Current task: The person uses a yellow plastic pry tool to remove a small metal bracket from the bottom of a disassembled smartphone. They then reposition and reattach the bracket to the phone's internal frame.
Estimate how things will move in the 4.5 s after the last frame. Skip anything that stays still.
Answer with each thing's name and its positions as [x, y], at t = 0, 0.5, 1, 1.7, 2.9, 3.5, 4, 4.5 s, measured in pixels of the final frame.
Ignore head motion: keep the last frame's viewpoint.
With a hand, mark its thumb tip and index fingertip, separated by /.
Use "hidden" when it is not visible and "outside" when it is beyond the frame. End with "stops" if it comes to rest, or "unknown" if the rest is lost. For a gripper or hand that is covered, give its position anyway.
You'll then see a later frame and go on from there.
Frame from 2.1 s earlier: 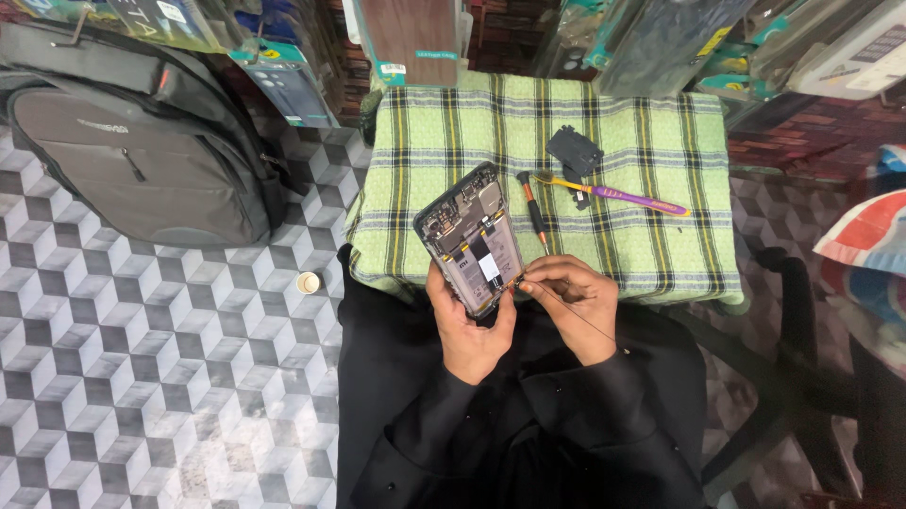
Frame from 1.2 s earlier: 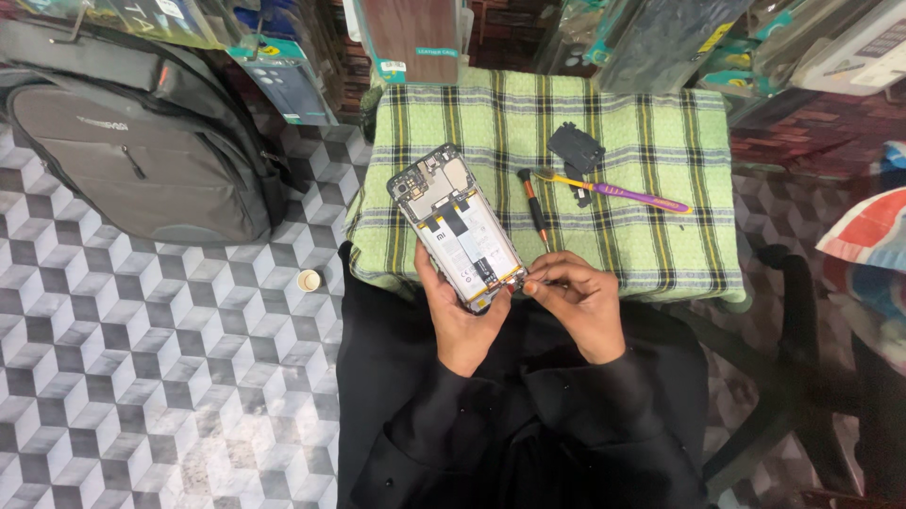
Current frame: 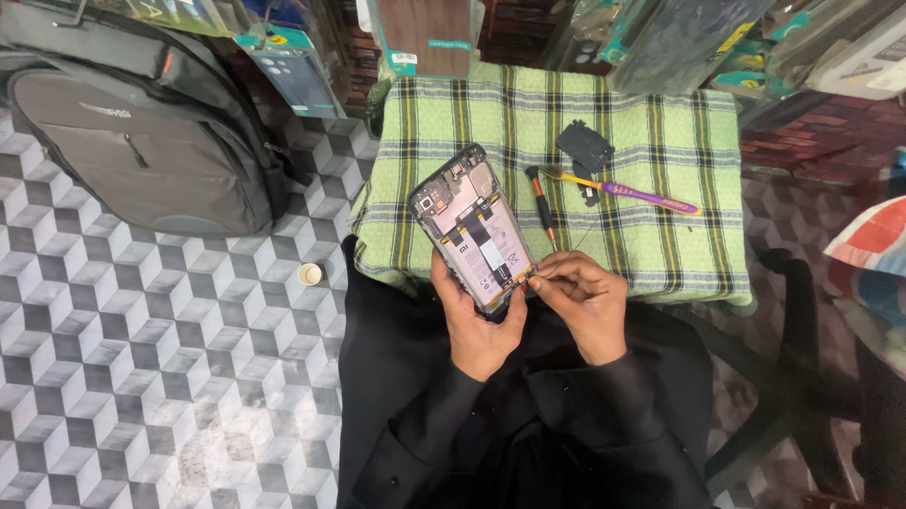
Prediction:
opened smartphone: [471, 229] [480, 233] [483, 234] [485, 235] [484, 232] [487, 233] [490, 235] [478, 230]
thin black antenna cable: [571, 250] [590, 268] [600, 264] [599, 262] [602, 262] [602, 263] [601, 264] [595, 263]

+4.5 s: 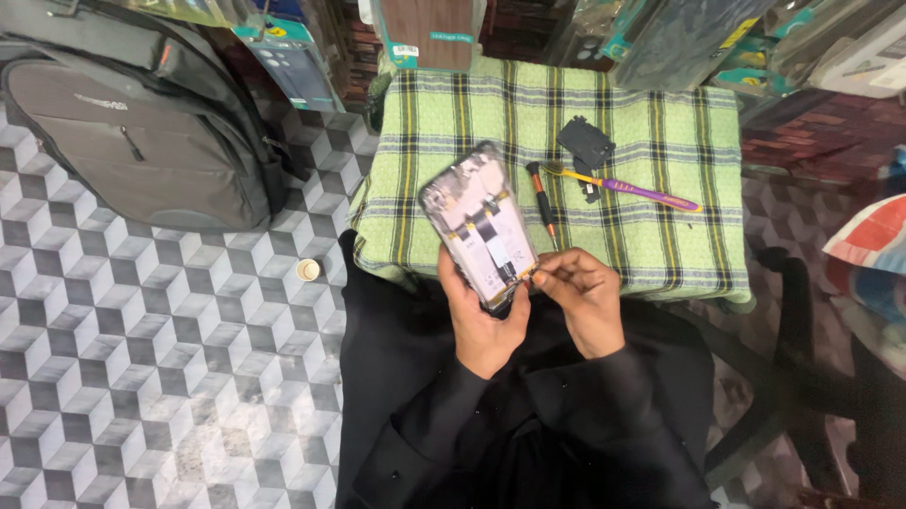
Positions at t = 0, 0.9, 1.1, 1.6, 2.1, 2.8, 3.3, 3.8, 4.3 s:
opened smartphone: [478, 226] [467, 203] [476, 188] [454, 177] [481, 182] [492, 180] [486, 179] [490, 180] [494, 181]
left hand: [524, 288]/[453, 235] [514, 258]/[441, 204] [516, 244]/[450, 186] [501, 232]/[429, 174] [520, 243]/[455, 177] [531, 246]/[463, 176] stops
right hand: [539, 275]/[543, 266] [556, 252]/[544, 238] [557, 239]/[549, 226] [592, 247]/[588, 240] [583, 238]/[589, 198] [563, 238]/[583, 195] stops

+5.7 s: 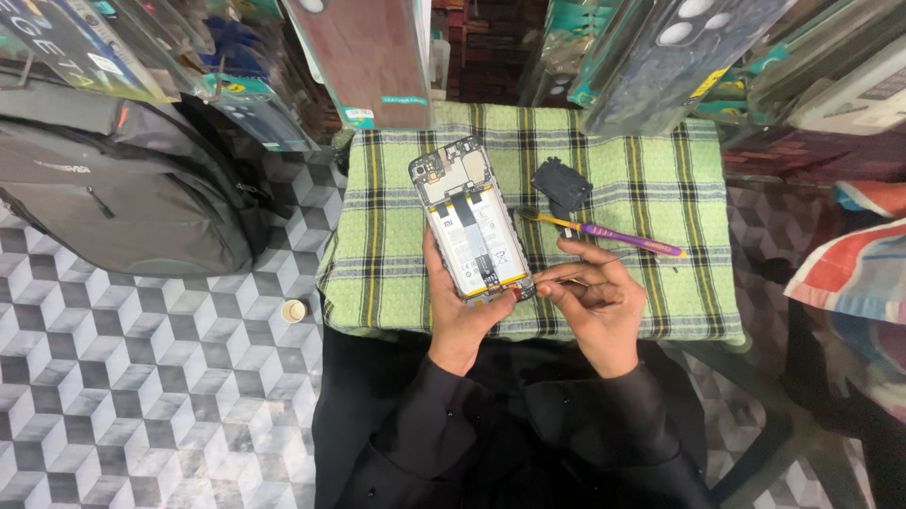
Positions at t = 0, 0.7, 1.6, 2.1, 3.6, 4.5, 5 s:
opened smartphone: [470, 221] [473, 221] [470, 221] [466, 220] [517, 261] [529, 273] [520, 282]
thin black antenna cable: [583, 270] [586, 272] [586, 275] [577, 291] [562, 294] [565, 298] [560, 305]
left hand: [512, 293]/[445, 212] [515, 295]/[449, 212] [511, 299]/[445, 214] [511, 301]/[438, 218] [509, 292]/[485, 233] [513, 301]/[500, 247] [516, 283]/[507, 256]
right hand: [548, 284]/[566, 241] [552, 281]/[571, 242] [548, 286]/[565, 246] [537, 296]/[558, 233] [589, 258]/[589, 238] [576, 267]/[578, 252] [573, 267]/[575, 255]

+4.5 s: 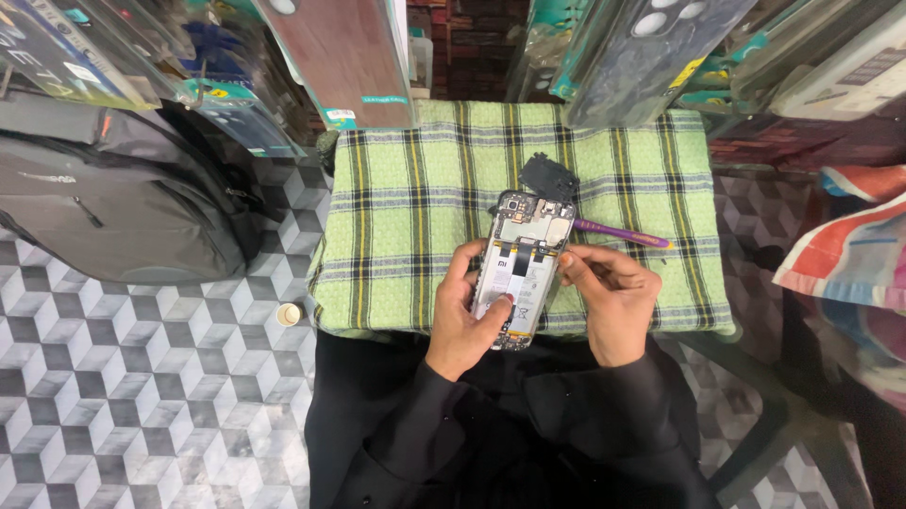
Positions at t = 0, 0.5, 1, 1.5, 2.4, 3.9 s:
opened smartphone: [521, 269] [513, 278] [507, 282] [510, 279] stops
left hand: [506, 298]/[492, 244] [508, 279]/[499, 253] [504, 275]/[500, 264] [509, 276]/[495, 272] [506, 284]/[494, 276] [512, 284]/[502, 276]
right hand: [568, 261]/[569, 247] [565, 262]/[567, 250] [555, 271]/[556, 253] [554, 269]/[553, 258] [556, 278]/[569, 242] [567, 271]/[560, 264]

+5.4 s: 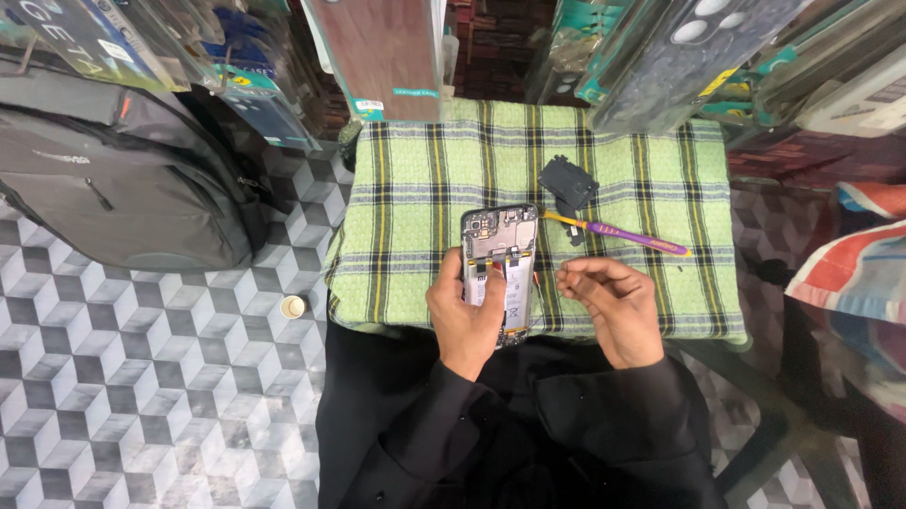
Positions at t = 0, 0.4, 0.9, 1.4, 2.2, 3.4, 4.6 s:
opened smartphone: [498, 274] [498, 273] [505, 276] [523, 279] stops
left hand: [496, 269]/[487, 260] [495, 267]/[487, 259] [501, 272]/[492, 262] [520, 281]/[504, 275] stops
right hand: [577, 279]/[571, 266] [580, 274]/[574, 237] [572, 275]/[567, 267] [562, 284]/[564, 280] [568, 281]/[571, 272] [567, 270]/[579, 254] [563, 277]/[587, 263]

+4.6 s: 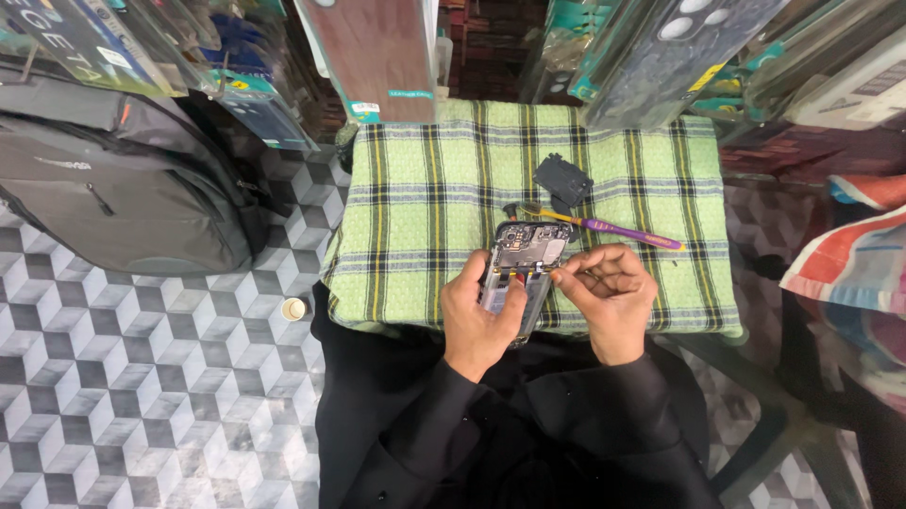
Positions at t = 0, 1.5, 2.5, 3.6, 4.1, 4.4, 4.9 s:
opened smartphone: [521, 279] [510, 280] [517, 281] [514, 279] [493, 270] [488, 267] [486, 261]
left hand: [518, 278]/[504, 270] [509, 274]/[501, 262] [512, 274]/[502, 267] [510, 274]/[501, 262] [489, 262]/[483, 254] [485, 259]/[478, 250] [479, 252]/[473, 251]
right hand: [561, 275]/[584, 260] [561, 283]/[570, 253] [567, 272]/[566, 255] [567, 269]/[568, 240] [563, 274]/[591, 218] [585, 252]/[593, 214] [560, 269]/[582, 220]

